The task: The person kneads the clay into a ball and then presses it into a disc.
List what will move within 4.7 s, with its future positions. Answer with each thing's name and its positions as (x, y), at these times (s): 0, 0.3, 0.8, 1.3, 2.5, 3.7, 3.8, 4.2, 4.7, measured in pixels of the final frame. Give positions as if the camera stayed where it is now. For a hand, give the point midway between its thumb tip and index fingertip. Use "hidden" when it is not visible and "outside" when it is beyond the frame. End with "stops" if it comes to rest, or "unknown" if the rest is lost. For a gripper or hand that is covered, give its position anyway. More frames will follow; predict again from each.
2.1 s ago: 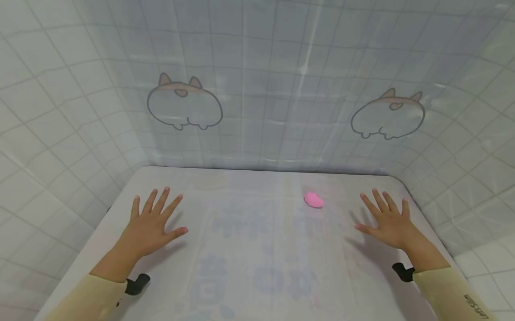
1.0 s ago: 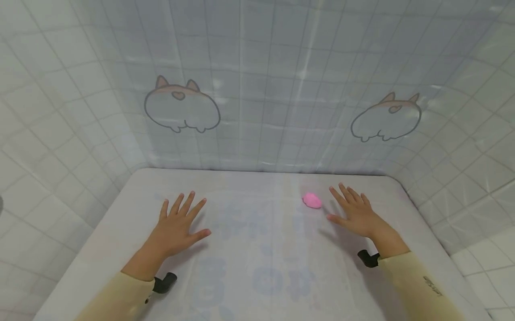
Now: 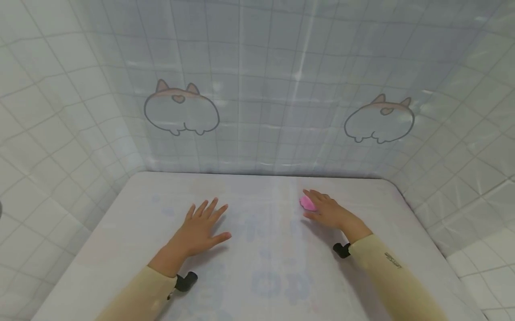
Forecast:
pink modeling clay: (308, 203) (307, 203) (303, 194) (287, 194) (258, 200) (255, 209) (255, 210) (255, 215) (248, 214)
right hand: (299, 203) (299, 202) (294, 195) (279, 195) (250, 202) (263, 167) (262, 166) (249, 174) (245, 188)

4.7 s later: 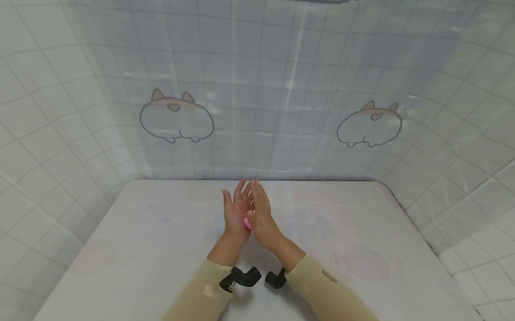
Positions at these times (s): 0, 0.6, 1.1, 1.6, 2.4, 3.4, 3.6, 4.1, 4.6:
pink modeling clay: (248, 223) (255, 224) (260, 222) (257, 226) (255, 222) (258, 221) (256, 222) (258, 222) (266, 225)
left hand: (227, 184) (241, 184) (253, 192) (243, 189) (234, 178) (242, 188) (239, 185) (243, 182) (255, 192)
right hand: (243, 197) (255, 191) (262, 179) (253, 186) (256, 194) (254, 184) (252, 188) (261, 194) (272, 188)

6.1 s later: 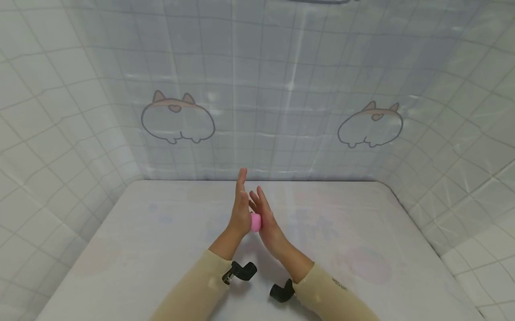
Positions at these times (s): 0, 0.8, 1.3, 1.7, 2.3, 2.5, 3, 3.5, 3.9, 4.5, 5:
pink modeling clay: (256, 222) (265, 223) (269, 226) (266, 224) (260, 224) (259, 223) (264, 224) (272, 222) (272, 222) (263, 222) (256, 224)
left hand: (238, 180) (258, 197) (257, 201) (248, 194) (243, 187) (241, 186) (249, 191) (262, 199) (260, 200) (238, 190) (236, 188)
right hand: (256, 197) (267, 188) (270, 184) (264, 191) (259, 203) (258, 203) (268, 199) (275, 187) (271, 184) (260, 195) (254, 208)

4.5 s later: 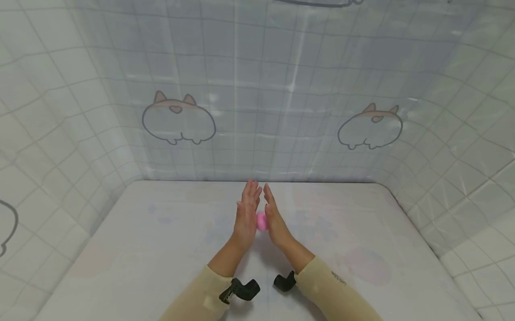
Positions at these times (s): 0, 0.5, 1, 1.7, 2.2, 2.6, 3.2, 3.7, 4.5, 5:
left hand: (238, 190) (236, 187) (251, 196) (253, 200) (245, 195) (242, 193) (258, 205) (251, 200) (248, 195) (258, 206)
right hand: (259, 194) (253, 207) (266, 196) (264, 188) (258, 200) (259, 204) (272, 191) (261, 193) (257, 207) (270, 194)

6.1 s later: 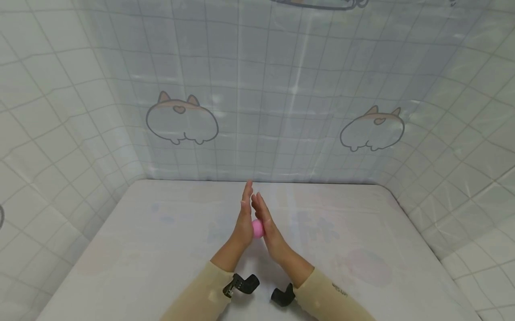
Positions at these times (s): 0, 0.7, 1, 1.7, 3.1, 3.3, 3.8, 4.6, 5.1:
pink modeling clay: (257, 228) (266, 231) (269, 231) (263, 230) (267, 233) (267, 231) (262, 229) (268, 227) (269, 225)
left hand: (240, 191) (254, 202) (259, 205) (243, 197) (259, 207) (254, 205) (245, 194) (254, 198) (254, 198)
right hand: (255, 207) (266, 200) (268, 192) (256, 200) (267, 194) (265, 194) (258, 201) (269, 195) (266, 191)

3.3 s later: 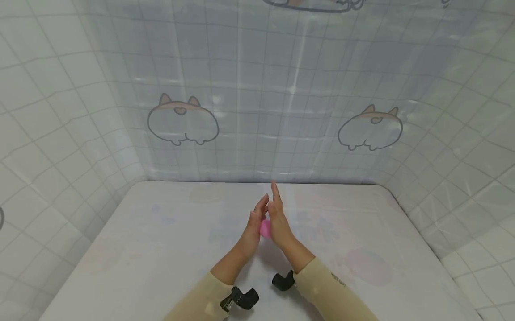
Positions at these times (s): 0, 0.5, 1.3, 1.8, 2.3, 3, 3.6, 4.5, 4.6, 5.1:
left hand: (253, 203) (244, 193) (253, 197) (253, 197) (238, 193) (255, 202) (246, 198) (248, 194) (253, 197) (260, 204)
right hand: (264, 192) (257, 199) (267, 193) (265, 189) (253, 207) (266, 198) (259, 194) (262, 207) (267, 204) (277, 188)

